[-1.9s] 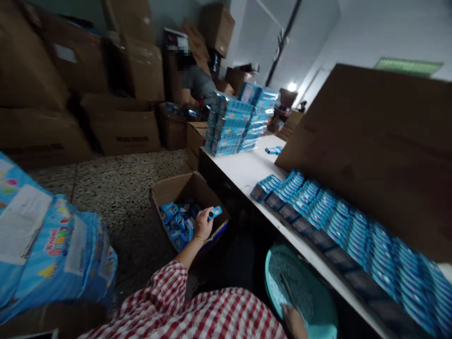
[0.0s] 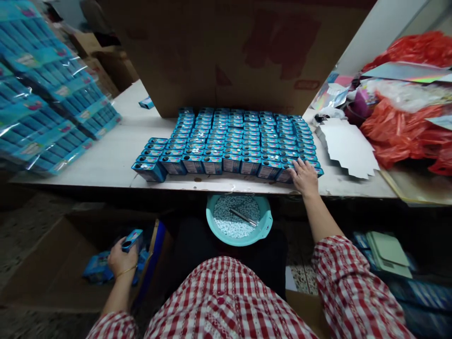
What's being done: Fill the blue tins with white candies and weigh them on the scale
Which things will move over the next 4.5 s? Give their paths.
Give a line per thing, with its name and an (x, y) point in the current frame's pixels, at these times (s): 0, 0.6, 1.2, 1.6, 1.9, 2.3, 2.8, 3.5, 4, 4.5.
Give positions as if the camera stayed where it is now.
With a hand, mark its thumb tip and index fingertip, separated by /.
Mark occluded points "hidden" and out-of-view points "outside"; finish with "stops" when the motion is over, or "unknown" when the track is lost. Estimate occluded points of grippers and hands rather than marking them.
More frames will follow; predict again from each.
small blue candy tin: (133, 240) (124, 250) (123, 257) (124, 259) (120, 256) hidden hidden hidden hidden hidden
teal plastic basin of white candies: (239, 218) (239, 218) (239, 218) (239, 218) (239, 218) (239, 218) (239, 218) (250, 236) (275, 249) (92, 219)
left hand: (136, 241)/(128, 238) (128, 251)/(119, 249) (125, 259)/(116, 257) (125, 262)/(116, 257) (120, 258)/(112, 253) (118, 245)/(103, 241) (166, 225)/(165, 220) (226, 244)/(225, 238) (231, 258)/(230, 245) (109, 269)/(102, 253)
right hand: (289, 169)/(292, 161) (237, 161)/(239, 150) (226, 162)/(227, 150) (226, 163)/(227, 150) (226, 162)/(227, 150) (228, 160)/(228, 148) (263, 228)/(269, 222) (271, 257)/(272, 254) (296, 279)/(301, 262) (213, 229)/(214, 224)

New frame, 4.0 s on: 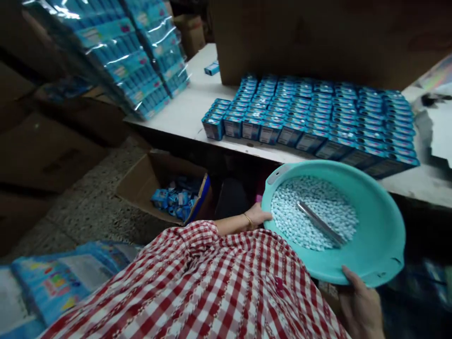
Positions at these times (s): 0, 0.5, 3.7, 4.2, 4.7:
teal plastic basin of white candies: (332, 221) (183, 143) hidden hidden hidden
pink plastic stool: hidden (265, 202) hidden (406, 274) (434, 273)
left hand: (272, 218)/(273, 208) (182, 187)/(177, 176) (354, 204)/(362, 201) (423, 212)/(430, 206) (414, 210)/(424, 205)
right hand: (344, 263)/(350, 252) (260, 188)/(258, 188) unknown

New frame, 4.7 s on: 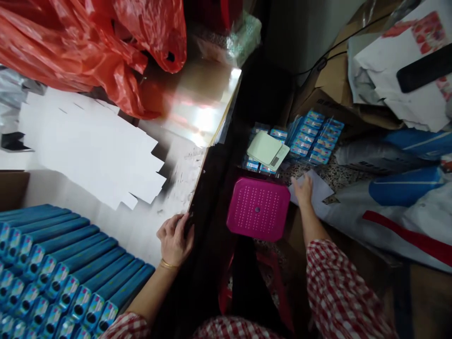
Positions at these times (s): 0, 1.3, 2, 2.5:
pale green digital scale: (268, 151) (125, 325) outside outside
right hand: (282, 173)/(297, 163) outside outside outside

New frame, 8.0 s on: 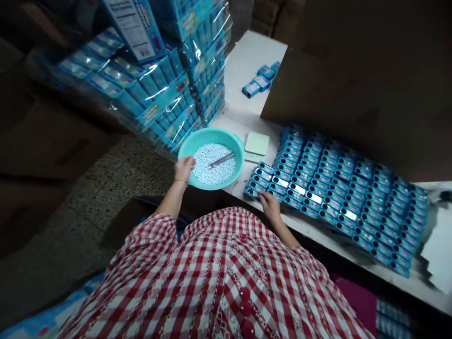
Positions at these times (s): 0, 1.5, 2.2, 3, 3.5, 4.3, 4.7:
teal plastic basin of white candies: (211, 158) (212, 158) (214, 157) (356, 182) (347, 183) stops
small blue candy tin: hidden hidden (268, 167) (268, 167) (268, 167) (264, 161) (257, 140)
left hand: (192, 157)/(193, 156) (206, 168)/(205, 165) (186, 164)/(182, 163) (237, 159)/(237, 158) (242, 161)/(243, 161) (235, 163)/(236, 162) (223, 171)/(222, 171)
right hand: (261, 196)/(256, 194) (265, 158)/(260, 158) (239, 166)/(240, 169) (352, 215)/(361, 207) (303, 214)/(296, 214) (270, 156)/(268, 160) (262, 134)/(261, 137)

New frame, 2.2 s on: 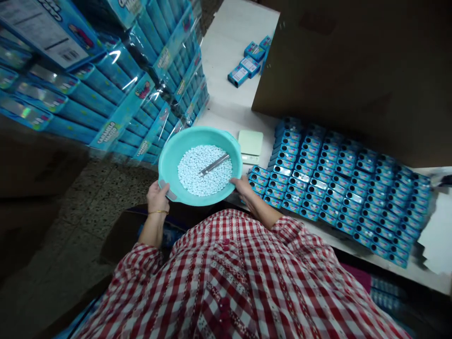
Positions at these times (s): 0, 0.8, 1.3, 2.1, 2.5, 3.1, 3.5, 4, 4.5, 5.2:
teal plastic basin of white candies: (201, 167) (357, 182) (347, 184) stops
small blue candy tin: (262, 172) (262, 172) (262, 172) (257, 166) (248, 141) (253, 142) (253, 142) (253, 142) (253, 142) (275, 169)
left hand: (169, 181)/(165, 179) (228, 165)/(228, 162) (233, 166)/(235, 165) (226, 169)/(227, 167) (213, 179)/(213, 178) (215, 157)/(217, 158) (227, 162)/(225, 161) (234, 165)/(232, 164) (252, 147)/(250, 138) unknown
right hand: (230, 175)/(231, 179) (353, 219)/(361, 208) (301, 224)/(294, 223) (263, 160)/(261, 163) (253, 135)/(252, 137) (271, 151)/(273, 147) (277, 171)/(272, 166) (304, 190)/(304, 182) (297, 162)/(294, 155) (276, 178)/(264, 169)

